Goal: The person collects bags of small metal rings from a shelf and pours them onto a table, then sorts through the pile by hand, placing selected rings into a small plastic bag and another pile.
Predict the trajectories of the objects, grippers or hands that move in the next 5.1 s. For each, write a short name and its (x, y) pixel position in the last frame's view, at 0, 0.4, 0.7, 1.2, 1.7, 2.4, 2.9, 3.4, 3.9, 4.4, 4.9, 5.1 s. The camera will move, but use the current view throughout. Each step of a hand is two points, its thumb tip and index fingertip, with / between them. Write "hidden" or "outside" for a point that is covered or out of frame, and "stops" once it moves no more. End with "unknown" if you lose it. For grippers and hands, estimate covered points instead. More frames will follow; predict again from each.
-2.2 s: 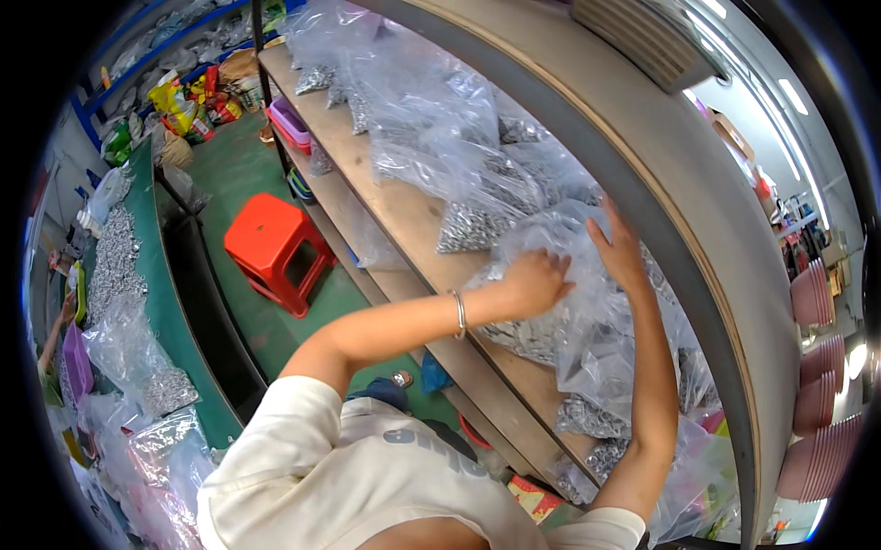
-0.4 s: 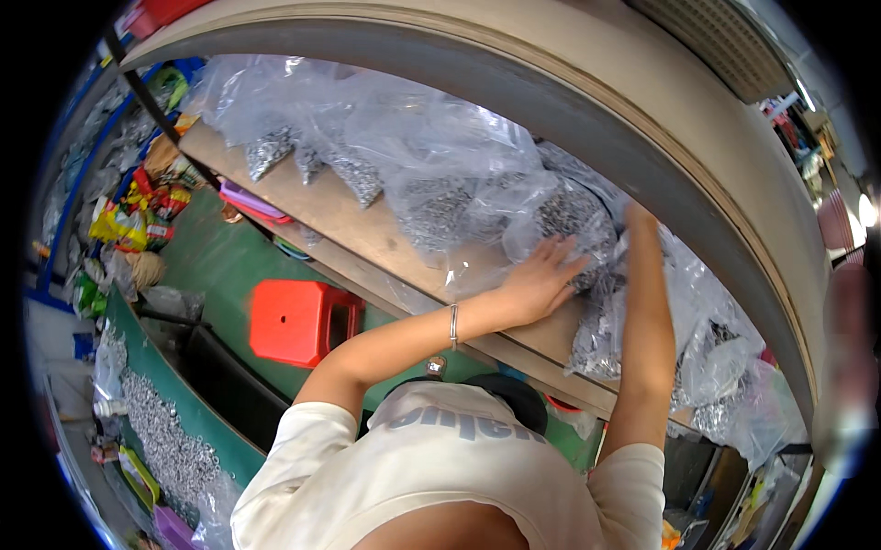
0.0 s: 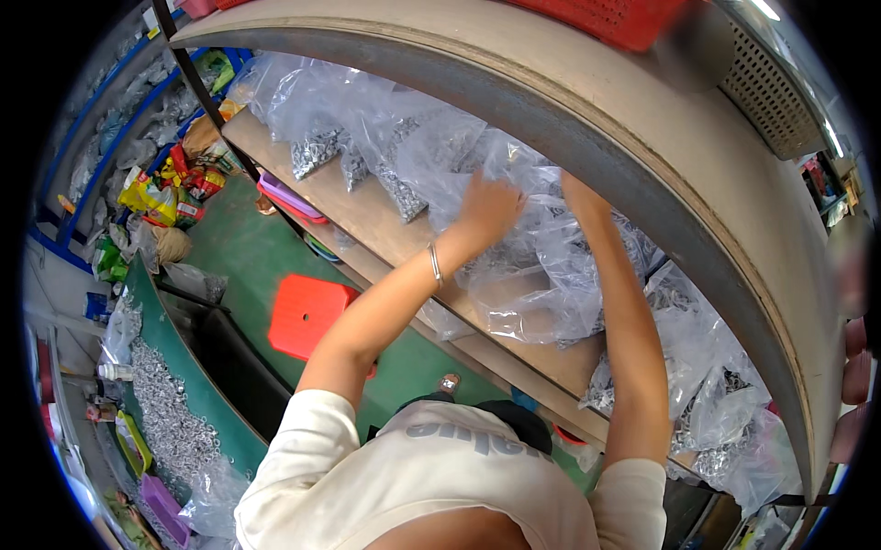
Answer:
clear bag of metal rings: (496, 247) (505, 273) (490, 230) (490, 230) (490, 230) (490, 230) (490, 230) (490, 230) (490, 230) hidden hidden hidden
clear bag of metal rings: (417, 168) (417, 168) (427, 179) (445, 162) (405, 166) (399, 159) (479, 140) (482, 208) (482, 208) hidden hidden hidden
clear bag of metal rings: (361, 148) (361, 148) (361, 148) (361, 148) (361, 148) (361, 148) (352, 138) (427, 147) (433, 149) hidden hidden hidden
large clear bag partly filled with rings: (216, 498) (216, 498) (216, 498) (216, 498) (216, 498) (216, 498) (216, 498) (216, 498) (216, 498) (216, 498) (239, 535) (237, 545)
left hand: (525, 200)/(516, 188) (516, 214)/(515, 202) (456, 124)/(446, 117) (473, 201)/(473, 199) (361, 101)/(345, 85) (377, 163)/(372, 163) (319, 125)/(303, 108) (415, 193)/(395, 164) (361, 337)/(358, 325) (356, 462)/(342, 456) (284, 483)/(276, 502) (279, 500)/(274, 521)
right hand: (570, 158)/(576, 151) (492, 200)/(489, 179) (489, 201)/(477, 181) (477, 98)/(482, 91) (398, 207)/(390, 182) (411, 212)/(396, 190) (552, 66)/(552, 60) (497, 148)/(505, 85) (555, 105)/(559, 99) (306, 392)/(275, 374) (268, 499)/(243, 491) (260, 483)/(254, 485)

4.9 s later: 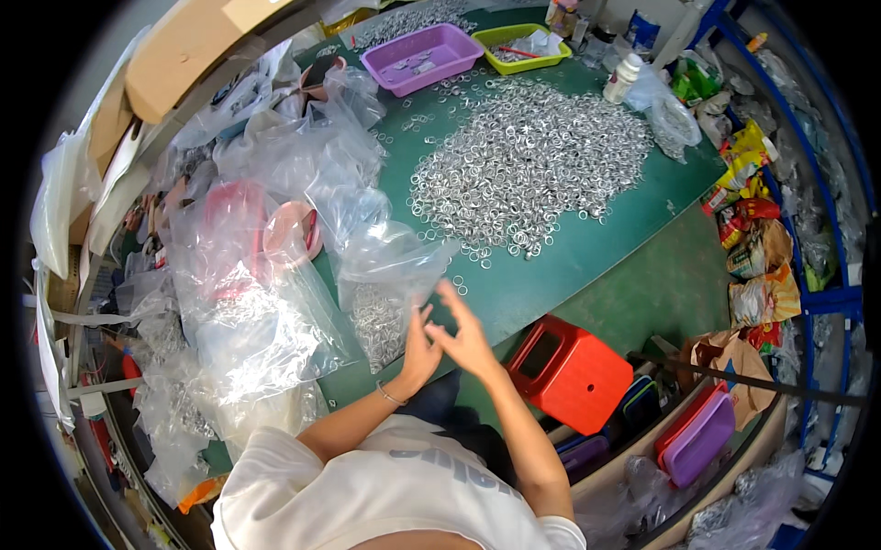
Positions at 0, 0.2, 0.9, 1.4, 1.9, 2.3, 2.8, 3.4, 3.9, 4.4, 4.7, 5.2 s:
large clear bag partly filled with rings: (385, 286) (366, 271) (395, 237) (386, 254) stops
red plastic stool: (571, 375) (571, 375) (571, 375) (571, 375) (571, 375) (571, 375) (571, 375) (571, 375) (571, 375) (571, 375) (571, 375) (542, 380)
wide metal ring: hidden hidden hidden hidden hidden hidden hidden (503, 221) (513, 217) (634, 219) (673, 205) (687, 174)
left hand: (441, 331)/(417, 299) (421, 318)/(391, 289) (483, 237)/(478, 208) (481, 275)/(487, 249) (491, 226)/(488, 197) (474, 251)/(473, 230) (490, 245)/(487, 225) (506, 232)/(502, 225) (498, 226)/(500, 220) (495, 237)/(498, 230) (497, 301)/(503, 295) (546, 412)/(530, 411)
right hand: (431, 330)/(449, 285) (454, 315)/(452, 300) (519, 256)/(523, 245) (507, 238)/(507, 219) (506, 234)/(506, 215) (505, 237)/(506, 222) (501, 232)/(502, 213) (506, 230)/(502, 208) (511, 224)/(513, 209) (624, 218)/(633, 209) (666, 204)/(673, 196) (685, 175)/(693, 168)

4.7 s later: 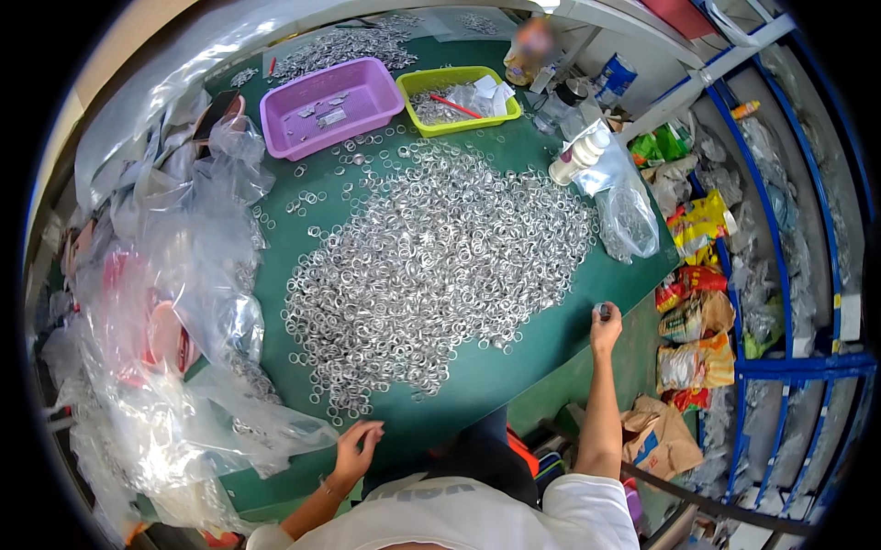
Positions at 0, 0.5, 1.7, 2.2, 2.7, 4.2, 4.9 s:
red plastic stool: (520, 451) (431, 468) (450, 483) (448, 486) (460, 464) stops
small clear bag of rings: (626, 217) (626, 217) (626, 217) (626, 217) (590, 238) (596, 226) (596, 226)
wide metal ring: (603, 311) (630, 269) stops
broad-faced silver ring: hidden hidden hidden hidden hidden (644, 215) (584, 331)
left hand: (372, 432)/(379, 426) (441, 492)/(425, 488) (452, 475)/(440, 465) (438, 479)/(423, 473) (449, 444)/(432, 440) (454, 433)/(442, 432) (550, 402)/(536, 386)
right hand: (594, 310)/(605, 302) (627, 271)/(638, 264) (488, 265)/(488, 242) (506, 293)/(507, 263) (599, 263)/(597, 244) (643, 216)/(639, 215) (589, 328)/(585, 327)

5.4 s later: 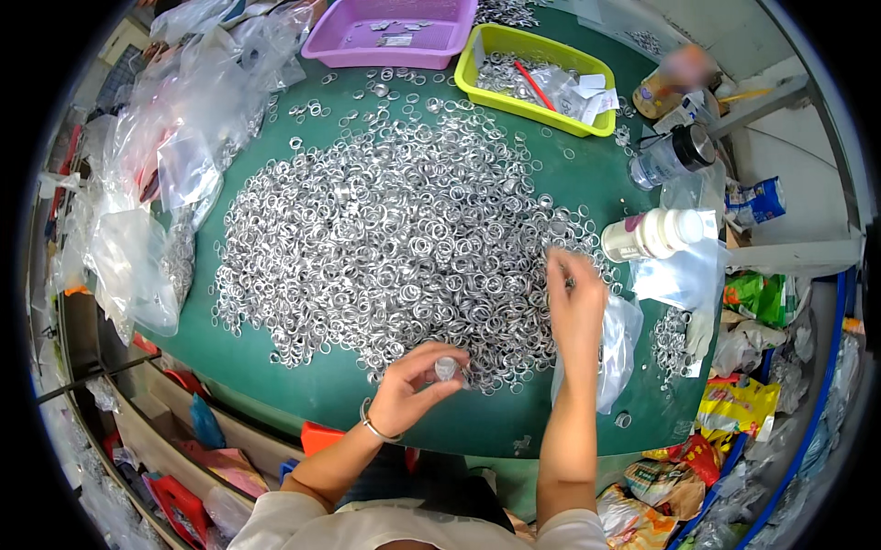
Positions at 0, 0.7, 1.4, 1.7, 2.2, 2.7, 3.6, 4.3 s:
broad-faced silver ring: (446, 368) (472, 308) (511, 332) (519, 339) (527, 348) (524, 356) (537, 373) (528, 371)
broad-faced silver ring: hidden (531, 286) (536, 332) (544, 337) (552, 349) (552, 360) (561, 377) (597, 378)
left hand: (461, 388)/(465, 356) (484, 330)/(483, 288) (521, 358)/(523, 310) (527, 367)/(530, 320) (533, 371)/(540, 329) (532, 384)/(543, 339) (542, 396)/(552, 360) (534, 390)/(544, 365)
right hand: (545, 273)/(545, 264) (543, 299)/(535, 291) (537, 344)/(532, 343) (541, 350)/(536, 348) (549, 357)/(542, 357) (537, 366)/(536, 368) (547, 388)/(556, 379) (587, 386)/(595, 384)

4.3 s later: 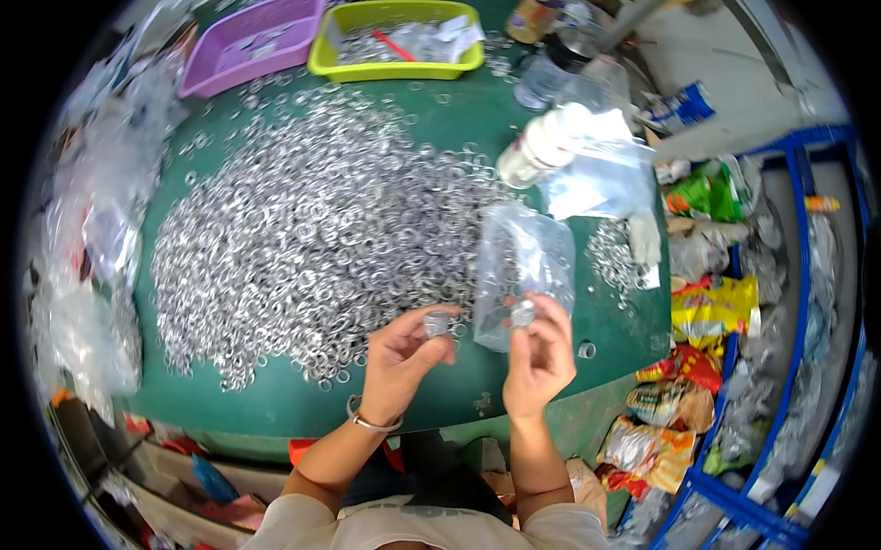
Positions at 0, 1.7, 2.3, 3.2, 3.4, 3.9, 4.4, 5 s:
round-faced silver ring: hidden (626, 282) (639, 304) (607, 297) (593, 322) (610, 306) hidden hidden
left hand: (447, 343)/(457, 314) (548, 413)/(558, 397) (554, 396)/(565, 380) (565, 353)/(567, 317) (584, 333)/(588, 310) (588, 349)/(590, 320) (434, 462)/(446, 454) (338, 447)/(323, 429)
right hand: (515, 326)/(523, 321) (625, 279)/(626, 285) (646, 308)/(640, 306) (612, 301)/(607, 302) (595, 327)/(594, 330) (613, 313)/(611, 316) (633, 272)/(638, 267) (608, 276)/(622, 270)

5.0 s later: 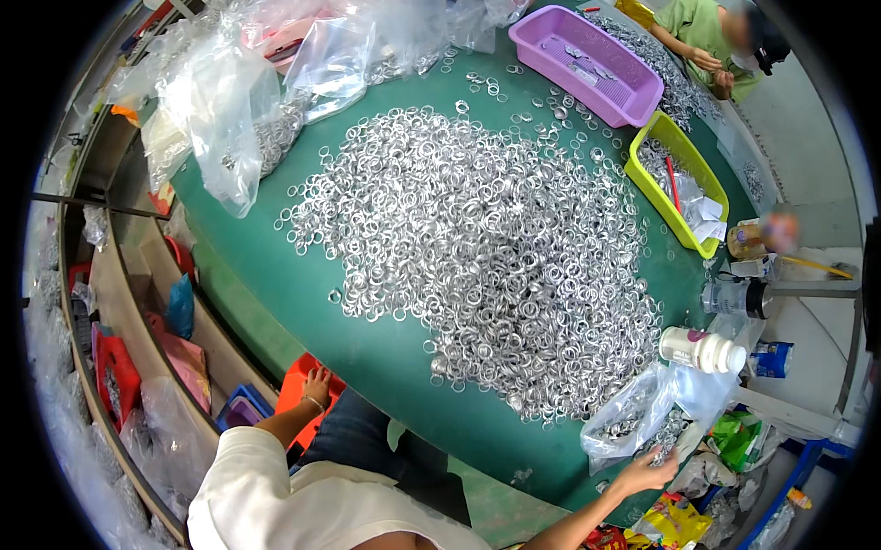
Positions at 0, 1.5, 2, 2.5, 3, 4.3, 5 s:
red plastic stool: (306, 392) hidden hidden hidden hidden (299, 342) (299, 342)
round-faced silver ring: hidden (464, 423) (523, 401) (519, 397) (434, 404) (395, 370) (373, 360)
shiny silver ring: hidden hidden hidden (455, 337) (419, 387) (385, 356) (352, 359)
left hand: (327, 397)/(329, 372) (322, 326)/(326, 317) (426, 361)/(435, 346) (452, 347)/(453, 328) (404, 391)/(413, 375) (374, 366)/(369, 363) (363, 370)/(367, 352)
right hand: (658, 449)/(668, 451) (472, 427)/(477, 416) (504, 401)/(522, 397) (519, 393)/(512, 395) (436, 406)/(429, 388) (389, 364)/(378, 358) (363, 359)/(355, 346)

